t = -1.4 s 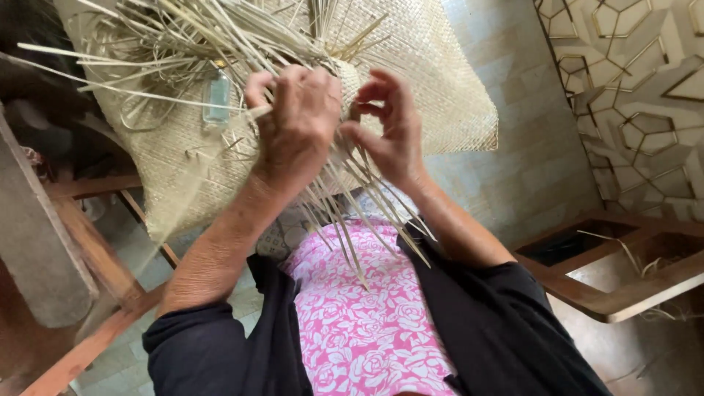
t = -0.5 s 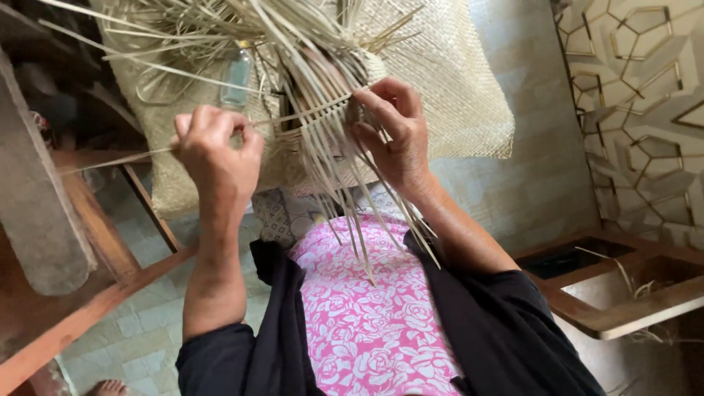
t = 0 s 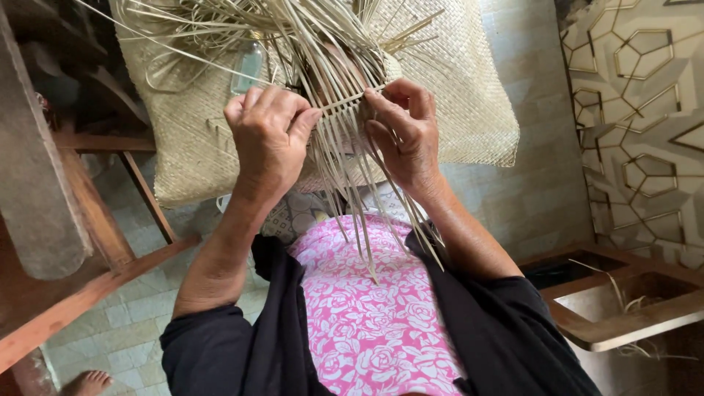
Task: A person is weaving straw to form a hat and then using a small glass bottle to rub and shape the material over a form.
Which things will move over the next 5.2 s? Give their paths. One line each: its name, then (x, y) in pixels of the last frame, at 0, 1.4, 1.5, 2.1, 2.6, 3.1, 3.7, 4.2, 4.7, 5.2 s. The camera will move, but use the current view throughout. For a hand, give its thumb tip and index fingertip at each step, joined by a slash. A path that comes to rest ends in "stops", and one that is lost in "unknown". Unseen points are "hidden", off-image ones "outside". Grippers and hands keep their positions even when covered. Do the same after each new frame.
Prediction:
left hand: (322, 113)/(306, 114) (309, 118)/(309, 115) (309, 120)/(309, 96) (302, 128)/(297, 126) (319, 113)/(305, 119) (322, 114)/(313, 117) (316, 105)/(307, 104) (332, 113)/(302, 58) (331, 111)/(314, 72) (341, 111)/(313, 89)
right hand: (367, 119)/(369, 90) (339, 131)/(346, 104) (338, 125)/(352, 88) (326, 97)/(335, 109) (319, 146)/(320, 135) (322, 129)/(330, 119) (320, 98)/(330, 85) (333, 66)/(328, 62) (340, 92)/(339, 91) (323, 117)/(332, 99)

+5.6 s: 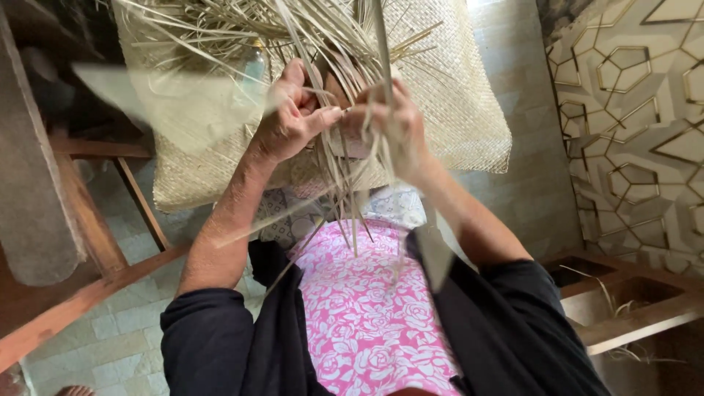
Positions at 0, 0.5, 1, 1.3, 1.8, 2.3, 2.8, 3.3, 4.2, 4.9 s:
partly woven straw hat on a form: (348, 110) (346, 110) (349, 109) (351, 107) (354, 109) (354, 108) (352, 108) (354, 108) (360, 107) (366, 105)
left hand: (334, 112)/(304, 91) (351, 114)/(334, 83) (347, 106)/(324, 87) (357, 112)/(306, 65) (357, 107)/(346, 53) (351, 105)/(340, 65) (357, 99)/(337, 52) (373, 101)/(330, 41) (368, 94)/(323, 40) (372, 105)/(363, 71)
right hand: (347, 121)/(349, 117) (336, 103)/(342, 90) (349, 137)/(352, 119) (358, 88)/(358, 79) (348, 89)/(342, 72) (357, 118)/(359, 105) (357, 127)/(363, 112) (363, 105)/(373, 95) (373, 102)/(376, 103) (395, 96)/(396, 82)

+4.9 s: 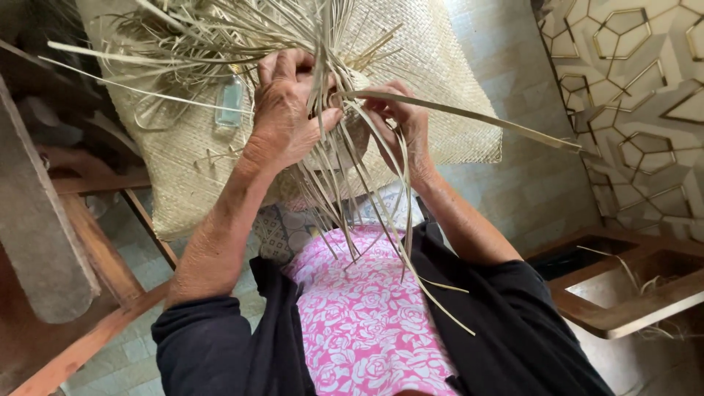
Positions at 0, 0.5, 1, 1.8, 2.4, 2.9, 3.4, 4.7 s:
partly woven straw hat on a form: (334, 119) (335, 118) (335, 116) (336, 119) (332, 120) (317, 124) (320, 123) (328, 112)
left hand: (342, 117)/(328, 84) (339, 106)/(339, 78) (341, 103)/(324, 93) (345, 100)/(326, 77) (355, 104)/(334, 79) (281, 38)/(294, 48) (242, 21)/(238, 12) (372, 139)/(352, 104)
right hand: (360, 107)/(359, 93) (350, 95)/(349, 89) (354, 114)/(357, 100) (355, 120)/(351, 121) (346, 95)/(357, 91) (303, 145)/(301, 104) (338, 198)/(345, 189) (367, 112)/(361, 101)

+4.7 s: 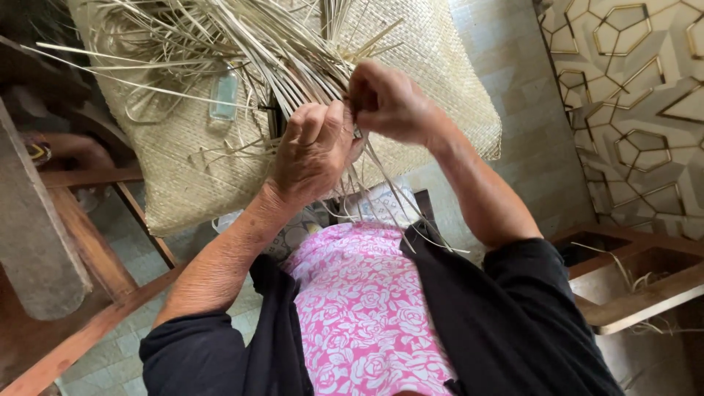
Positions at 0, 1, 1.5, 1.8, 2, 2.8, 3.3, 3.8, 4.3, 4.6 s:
partly woven straw hat on a form: (324, 110) (338, 110) (330, 117) (320, 126) (312, 128) (312, 127) (312, 125) (310, 127) (310, 116) (319, 120)
left hand: (369, 138)/(349, 103) (353, 85)/(353, 89) (341, 92)/(341, 90) (290, 131)/(292, 128) (233, 147)/(234, 149) (284, 141)/(275, 145) (279, 133)/(277, 133) (284, 131)/(277, 140) (282, 130)/(279, 134) (279, 139)/(273, 146)
right hand: (365, 110)/(358, 99) (377, 104)/(395, 65) (340, 131)/(362, 88) (348, 137)/(350, 96) (348, 136)/(338, 103) (334, 137)/(331, 107) (340, 134)/(333, 106) (317, 189)/(308, 187) (368, 130)/(378, 103) (343, 123)/(349, 88)

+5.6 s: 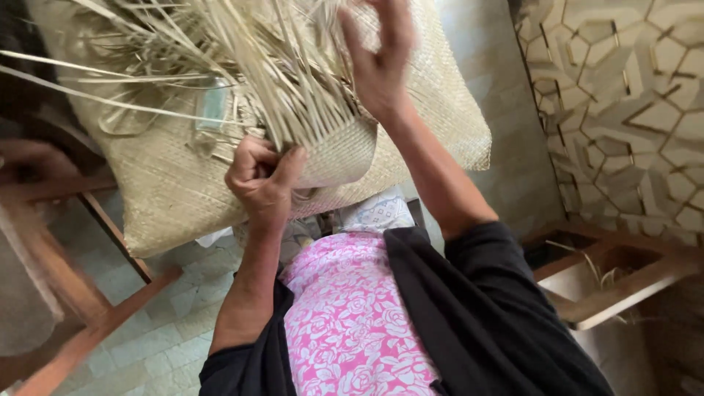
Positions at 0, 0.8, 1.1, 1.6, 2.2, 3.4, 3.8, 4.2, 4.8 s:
small glass bottle with gold cap: (213, 107) (213, 107) (213, 107) (213, 107) (209, 108) (392, 165) (390, 157) (428, 140) (393, 168)
left hand: (300, 147)/(279, 170) (298, 146)/(277, 167) (300, 150)/(278, 170) (252, 153)/(273, 148) (224, 116)/(211, 114) (329, 143)/(284, 110) (338, 141)/(313, 140) (362, 76)/(280, 43) (309, 66)/(305, 59)
right hand: (366, 21)/(367, 4) (301, 179)/(287, 157) (256, 68)/(274, 78) (375, 32)/outside (387, 222)/(383, 214) (367, 174)/(375, 150) (365, 171)/(376, 153) (405, 142)/(434, 116) (389, 171)/(393, 159)

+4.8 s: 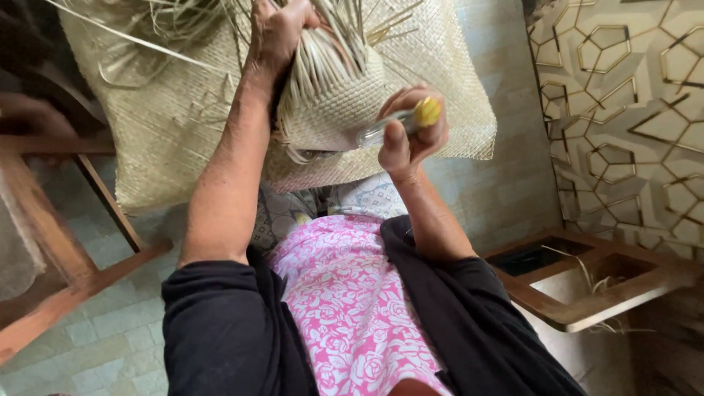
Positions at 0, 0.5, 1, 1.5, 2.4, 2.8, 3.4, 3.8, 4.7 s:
small glass bottle with gold cap: (396, 123) (375, 106) (373, 82) (361, 89) (351, 73) (375, 116) (364, 62) (384, 107) (382, 53)
left hand: (316, 24)/(313, 17) (308, 20)/(304, 37) (307, 24)/(313, 26) (306, 22)/(315, 28) (308, 26)/(312, 36) (309, 20)/(313, 34) (309, 28)/(312, 36) (306, 25)/(311, 43) (339, 21)/(308, 19)
right hand: (392, 121)/(396, 114) (389, 105)/(374, 94) (386, 77)/(381, 71) (369, 76)/(364, 82) (360, 70)/(357, 57) (386, 107)/(396, 87) (376, 52)/(372, 43) (398, 102)/(395, 83) (363, 58)/(348, 50)

